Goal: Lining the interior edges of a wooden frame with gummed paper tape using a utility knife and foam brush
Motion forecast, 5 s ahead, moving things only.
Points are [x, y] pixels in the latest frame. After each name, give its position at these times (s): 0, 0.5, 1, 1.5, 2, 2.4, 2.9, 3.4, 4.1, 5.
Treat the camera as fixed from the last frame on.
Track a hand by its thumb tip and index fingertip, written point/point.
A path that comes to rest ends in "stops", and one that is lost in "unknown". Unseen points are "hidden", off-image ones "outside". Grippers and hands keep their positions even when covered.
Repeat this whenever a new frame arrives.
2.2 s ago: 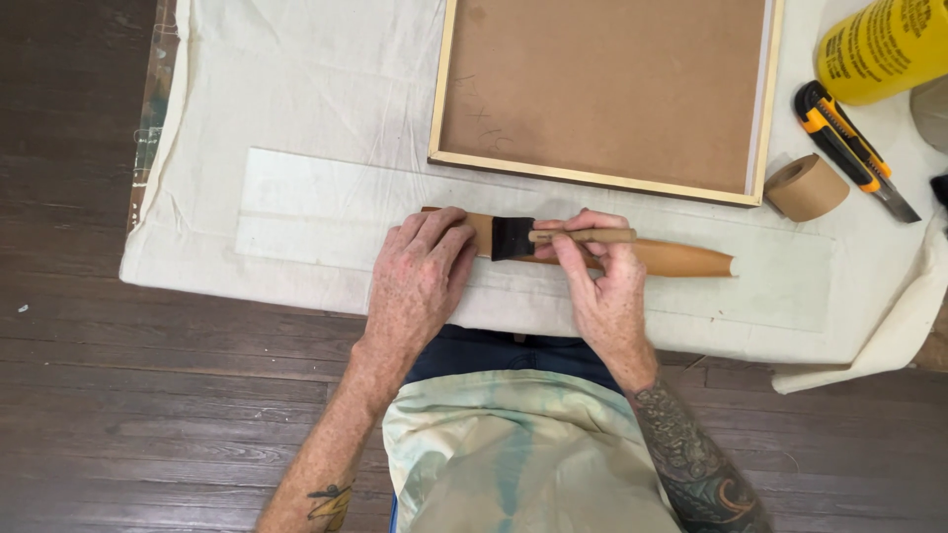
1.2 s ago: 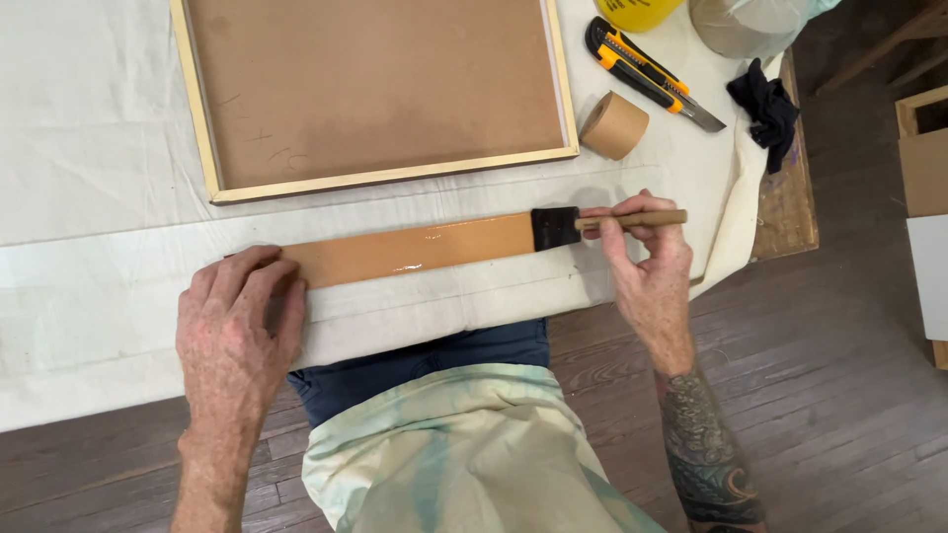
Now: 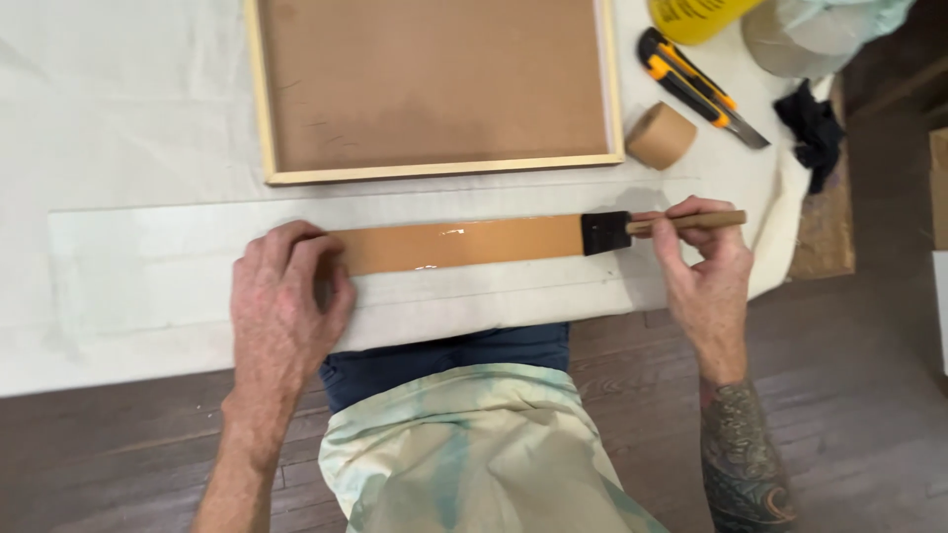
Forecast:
black foam brush with wooden handle: [659, 225] [574, 240] [606, 208] [262, 266] [363, 237] [224, 251] [169, 278] outside outside hidden
strip of brown gummed paper tape: [456, 243] [461, 244] [444, 249] [431, 253] [442, 241] [439, 239] [427, 249] [435, 251] stops
roll of brown paper tape: [661, 136] [661, 136] [661, 136] [661, 136] [661, 136] [661, 136] [661, 136] [661, 136] [668, 136] [757, 72]
left hand: [338, 272]/[336, 249] [340, 273]/[338, 248] [506, 307]/[498, 286] [546, 294]/[486, 264] [544, 289]/[475, 240] [541, 287]/[476, 240] [532, 288]/[486, 305] [499, 293]/[476, 239] [481, 282]/[480, 232] [488, 267]/[475, 215]
right hand: [657, 220]/[671, 216] [564, 236]/[574, 220] [590, 191]/[590, 191] [251, 286]/[273, 256] [359, 253]/[375, 224] [203, 258]/[233, 236] [151, 287]/[165, 270] outside [650, 163]/[663, 108] [552, 295]/[582, 254]

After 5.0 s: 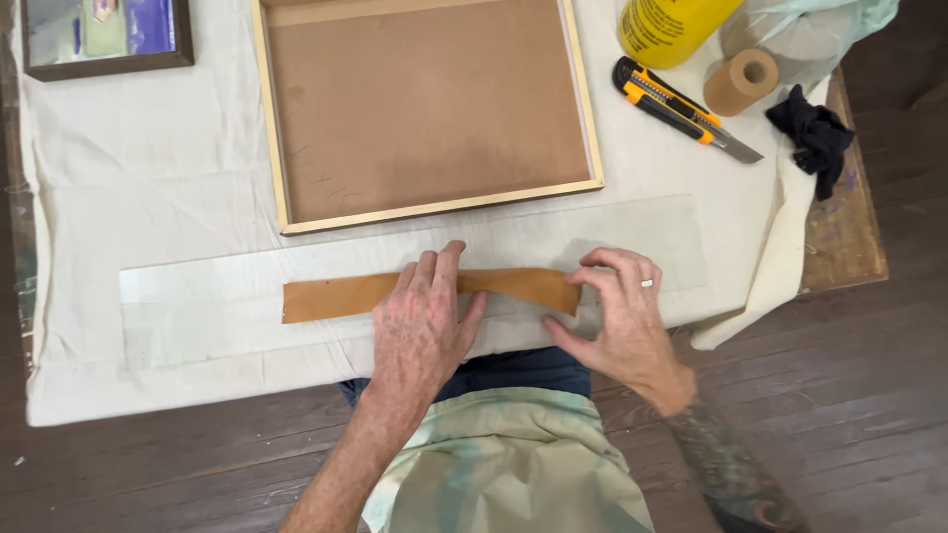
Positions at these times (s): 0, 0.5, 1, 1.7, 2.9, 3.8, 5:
strip of brown gummed paper tape: [432, 287] [446, 284] [435, 268] [450, 177] [439, 196] stops
left hand: [479, 294]/[460, 247] [462, 299]/[442, 249] [360, 303]/[308, 246] [303, 203]/[298, 146] [313, 211]/[308, 162] [311, 213]/[305, 162] [298, 215]/[296, 163]
right hand: [547, 319]/[568, 278] [578, 281]/[586, 274] [567, 266]/[575, 257] [596, 151]/[601, 151] [578, 177]/[589, 166] [578, 189]/[586, 172] [590, 188]/[600, 201]

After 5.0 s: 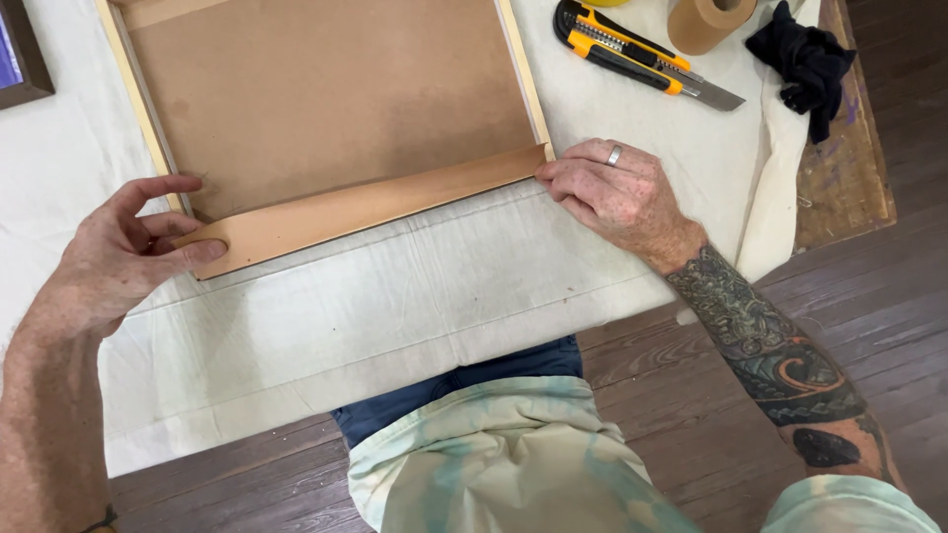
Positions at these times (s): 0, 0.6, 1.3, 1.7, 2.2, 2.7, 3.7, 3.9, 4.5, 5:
strip of brown gummed paper tape: [367, 207] [367, 207] [369, 198] [373, 200] [361, 214] [387, 204] [395, 196] [386, 197] [341, 216] [354, 208]
left hand: [216, 251]/[202, 188] [215, 251]/[198, 187] [195, 250]/[183, 182] [201, 254]/[191, 185] [205, 254]/[194, 188] [227, 260]/[213, 192] [237, 251]/[214, 179] [234, 257]/[206, 180] [220, 258]/[195, 179] [229, 264]/[204, 179]
right hand: [543, 173]/[555, 188] [548, 171]/[552, 189] [563, 172]/[562, 171] [565, 172]/[567, 182] [581, 153]/[599, 173] [546, 171]/[567, 187] [578, 162]/[593, 169] [563, 161]/[577, 177] [307, 281]/[282, 274] [278, 296]/[249, 278]

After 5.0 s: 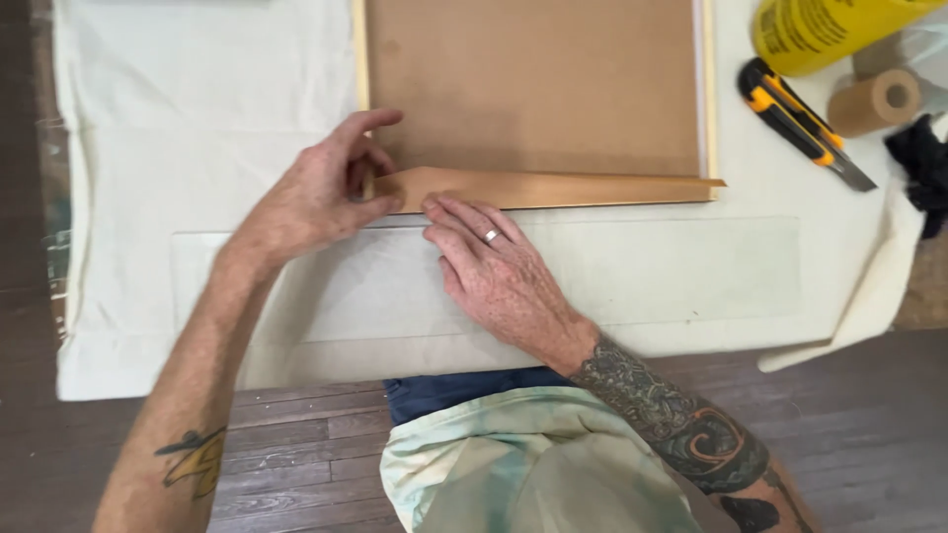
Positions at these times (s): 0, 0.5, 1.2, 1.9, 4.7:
strip of brown gummed paper tape: [541, 190] [544, 193] [555, 185] [569, 194] [538, 205]
left hand: [396, 211]/[399, 124] [439, 224]/[454, 145] [536, 205]/[578, 182] [530, 212]/[566, 190] [589, 491]/[605, 420]
right hand: [439, 254]/[423, 229] [561, 212]/[562, 215] [568, 207]/[573, 217] [701, 208]/[707, 217] [604, 260]/[610, 219]

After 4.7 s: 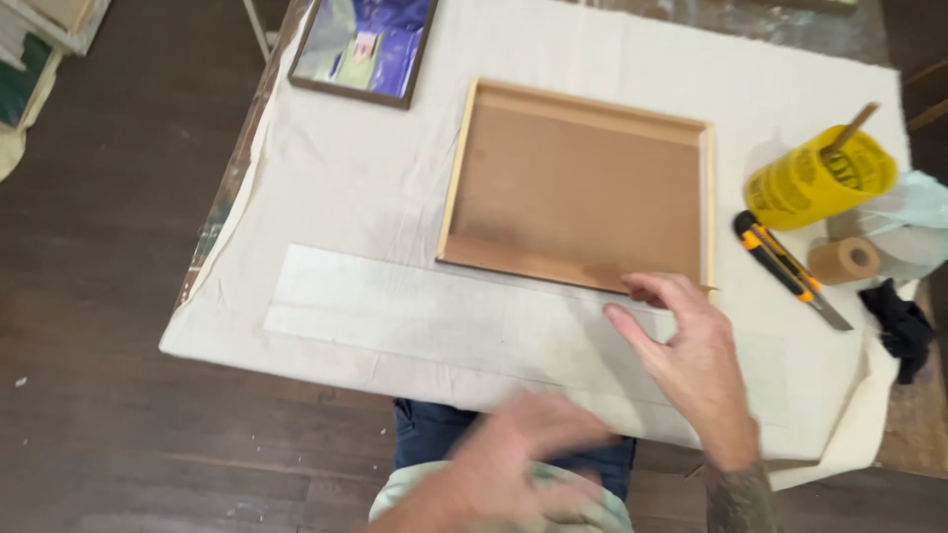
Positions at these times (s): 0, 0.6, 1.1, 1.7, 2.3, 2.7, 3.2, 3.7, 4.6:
strip of brown gummed paper tape: [570, 266] [546, 263] [546, 262] [578, 263] [582, 270] [586, 270] [576, 267] [562, 261] [553, 262]
left hand: [579, 471]/[599, 425] [438, 262]/[430, 266] [432, 258]/[427, 268] [437, 265]/[439, 261] [443, 260]/[442, 263] [449, 271]/[441, 261] [453, 268]/[441, 261] [451, 265]/[435, 262] [444, 267]/[428, 260]
right hand: [613, 313]/[621, 286] [496, 269]/[495, 263] [469, 263]/[465, 255] [532, 273]/[536, 272] [671, 307]/[676, 293] [709, 314]/[717, 301] [705, 312]/[708, 298] [644, 306]/[643, 288] [460, 274]/[454, 256]

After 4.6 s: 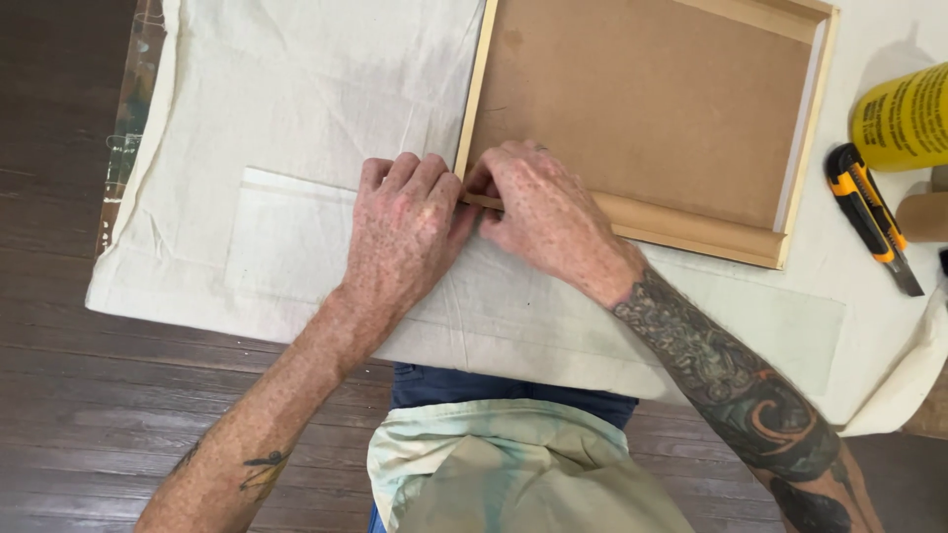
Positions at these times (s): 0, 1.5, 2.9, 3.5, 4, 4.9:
left hand: [468, 209]/[449, 203] [477, 204]/[472, 199] [467, 208]/[458, 204] [466, 220]/[463, 187] [471, 208]/[456, 207] [478, 210]/[457, 208]
right hand: [487, 218]/[479, 193] [749, 284]/[766, 264] [529, 229]/[532, 211] [479, 223]/[475, 192] [640, 257]/[646, 236] [760, 292]/[780, 260]

